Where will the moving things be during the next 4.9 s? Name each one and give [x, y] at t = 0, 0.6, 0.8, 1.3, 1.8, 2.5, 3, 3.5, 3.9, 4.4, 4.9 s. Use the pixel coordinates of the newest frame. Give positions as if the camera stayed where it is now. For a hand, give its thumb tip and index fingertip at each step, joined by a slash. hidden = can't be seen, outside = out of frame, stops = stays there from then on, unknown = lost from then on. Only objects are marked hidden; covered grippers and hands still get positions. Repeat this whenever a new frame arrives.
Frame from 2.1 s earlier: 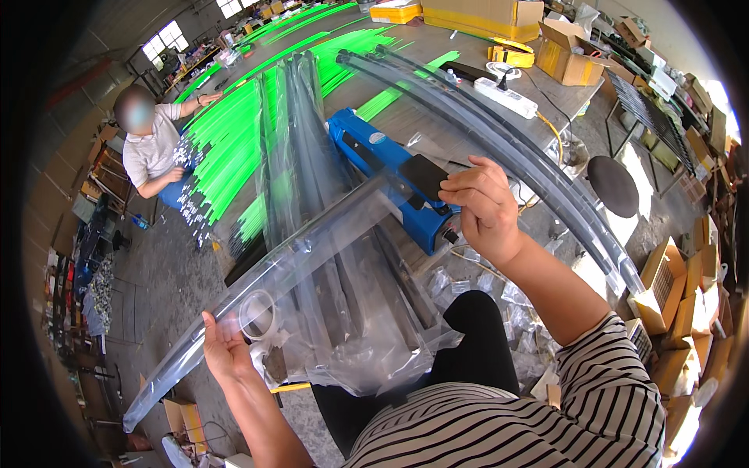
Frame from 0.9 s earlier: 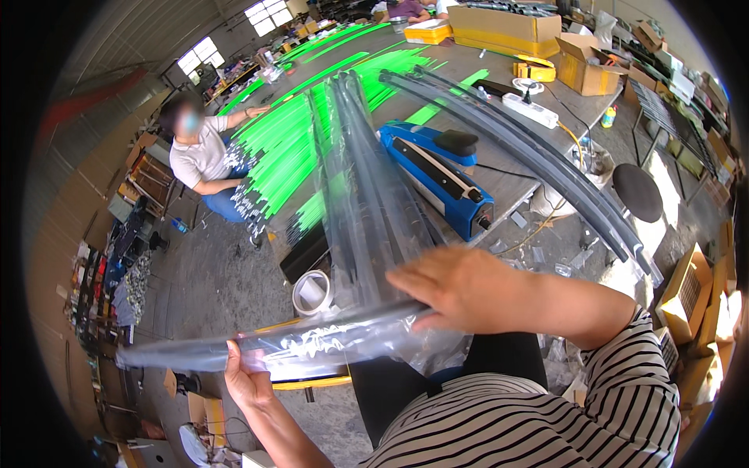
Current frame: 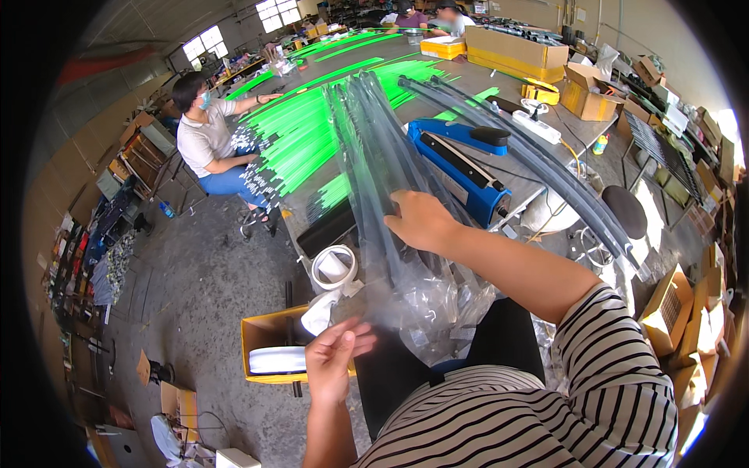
left hand: [349, 331]/[355, 320] [394, 353]/[385, 372] [415, 357]/[407, 372] [429, 355]/[424, 354] [434, 352]/[432, 347] [451, 354]/[446, 351] [452, 342]/[448, 338] [457, 337]/[453, 334] [456, 347]/[451, 345] [466, 343]/[460, 342] [457, 336]/[450, 337]
right hand: [393, 216]/[401, 202] [555, 264]/[551, 283] [490, 326]/[494, 336] [436, 359]/[442, 357] [432, 360]/[438, 355] unknown

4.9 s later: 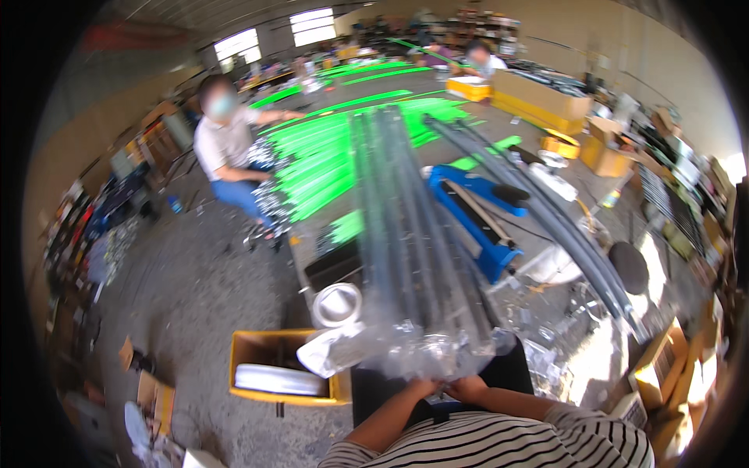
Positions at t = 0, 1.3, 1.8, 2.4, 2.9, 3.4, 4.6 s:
dark rod in clear plastic sleeve: hidden [522, 196] [607, 179] [562, 251] [537, 277] [515, 282] [444, 312]
left hand: [443, 381]/[436, 381] [392, 402]/[391, 405] [420, 403]/[419, 404] [407, 349]/[411, 311] [406, 330]/[413, 316] [368, 337]/[373, 328] [391, 331]/[392, 319]
right hand: [445, 392]/[454, 390] [572, 267]/[575, 265] [593, 226]/[582, 218] [534, 259]/[521, 261] [507, 287]/[495, 286] [509, 281]/[489, 281] [518, 284]/[498, 286]

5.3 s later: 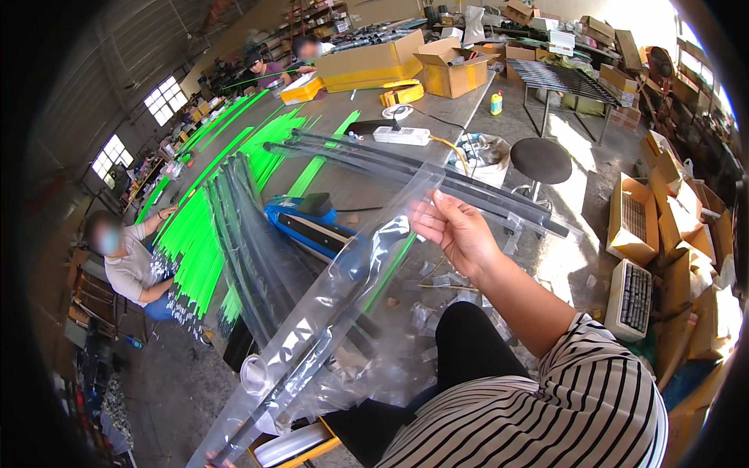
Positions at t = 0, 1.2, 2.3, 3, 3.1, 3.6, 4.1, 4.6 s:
dark rod in clear plastic sleeve: [314, 353] [293, 386] [285, 391] [250, 373] [247, 375] [258, 373] stops
blue heat sealer lever with black grip: [301, 207] [301, 207] [301, 207] [301, 207] [301, 207] [289, 214] [292, 218] [303, 224]
left hand: [205, 464]/[208, 455] outside outside outside outside outside outside/[190, 465] outside/[190, 465]
right hand: [442, 190]/[427, 194] [392, 206]/[398, 216] [369, 224]/[380, 225] [337, 216]/[342, 211] [340, 204]/[346, 204] [348, 207]/[329, 195] [360, 218]/[339, 213] [371, 230]/[356, 231]

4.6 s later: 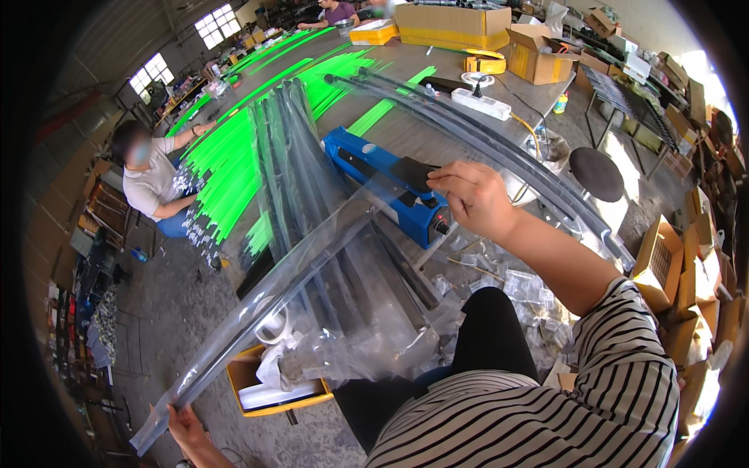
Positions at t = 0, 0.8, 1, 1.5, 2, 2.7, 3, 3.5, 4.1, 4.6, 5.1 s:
dark rod in clear plastic sleeve: [267, 314] [254, 304] [244, 306] [115, 407] [184, 340] [278, 403] [271, 413] [284, 348] [245, 372] [301, 364] [310, 319]
blue heat sealer lever with black grip: [384, 161] [388, 163] [376, 145] stops
right hand: [455, 189]/[439, 185] [450, 195]/[436, 187] [466, 201]/[456, 174] [461, 237]/[456, 211] [367, 296]/[355, 272] [141, 338]/[155, 328] [67, 353]/[82, 327] [256, 343]/[286, 326] [400, 259]/[369, 277] [428, 272]/[395, 283] [450, 177]/[449, 191]

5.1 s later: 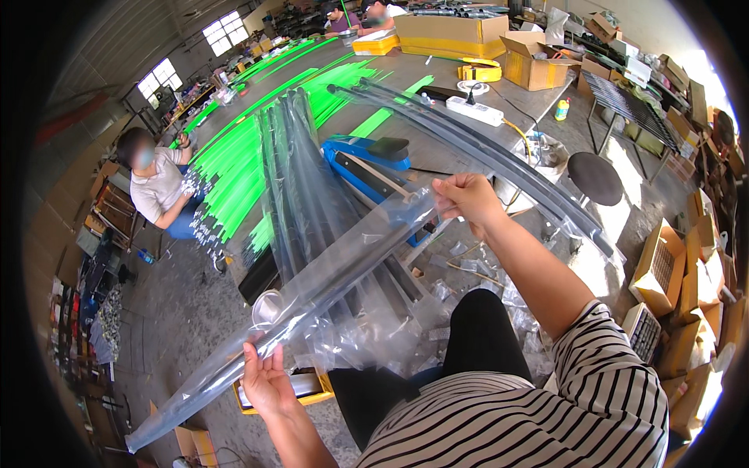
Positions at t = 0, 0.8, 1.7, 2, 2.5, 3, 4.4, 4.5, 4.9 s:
dark rod in clear plastic sleeve: [302, 309] [287, 290] [277, 284] [277, 286] [276, 289] [270, 292] [306, 209] stops
blue heat sealer lever with black grip: [369, 150] [369, 150] [369, 155] [371, 163] [374, 168] [367, 149] stops
left hand: [243, 347]/[250, 337] [243, 308]/[249, 306] [245, 295]/[252, 293] [245, 293]/[252, 294] [244, 296]/[251, 294] [240, 302]/[247, 299] [300, 376]/[305, 367] [301, 376]/[306, 368] [305, 389]/[310, 400]
right hand: [436, 179]/[437, 193] [403, 152]/[410, 162] [437, 175]/[412, 164] [437, 184]/[419, 179] [434, 189]/[422, 189] [449, 176]/[430, 160] [330, 265]/[339, 242] [331, 269]/[338, 250] [460, 236]/[470, 241]

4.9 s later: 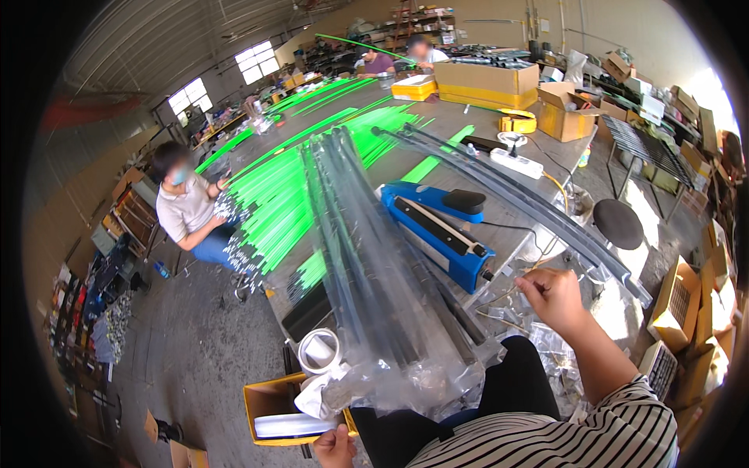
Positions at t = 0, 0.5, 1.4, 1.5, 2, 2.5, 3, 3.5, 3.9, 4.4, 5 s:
dark rod in clear plastic sleeve: hidden [512, 192] [503, 184] [498, 179] [388, 147] [259, 367] [323, 384] [323, 385] [246, 429] [180, 342] [457, 320]
left hand: [343, 425]/[346, 437] [354, 435]/[360, 444] [365, 441]/[373, 446] [364, 442]/[372, 447] [336, 413]/[336, 403] [298, 387]/[304, 354] [248, 411]/[251, 393] [249, 413]/[253, 399] [222, 430]/[219, 418] outside [371, 451]/[349, 433]
right hand: [522, 283]/[529, 288] [579, 259]/[585, 248] [579, 251]/[584, 246] [579, 255]/[583, 251] [560, 308]/[559, 310] [527, 382]/[521, 377] [529, 289]/[504, 308] [506, 287]/[505, 298] [517, 303]/[519, 305] [434, 384]/[430, 371] [479, 313]/[465, 317]

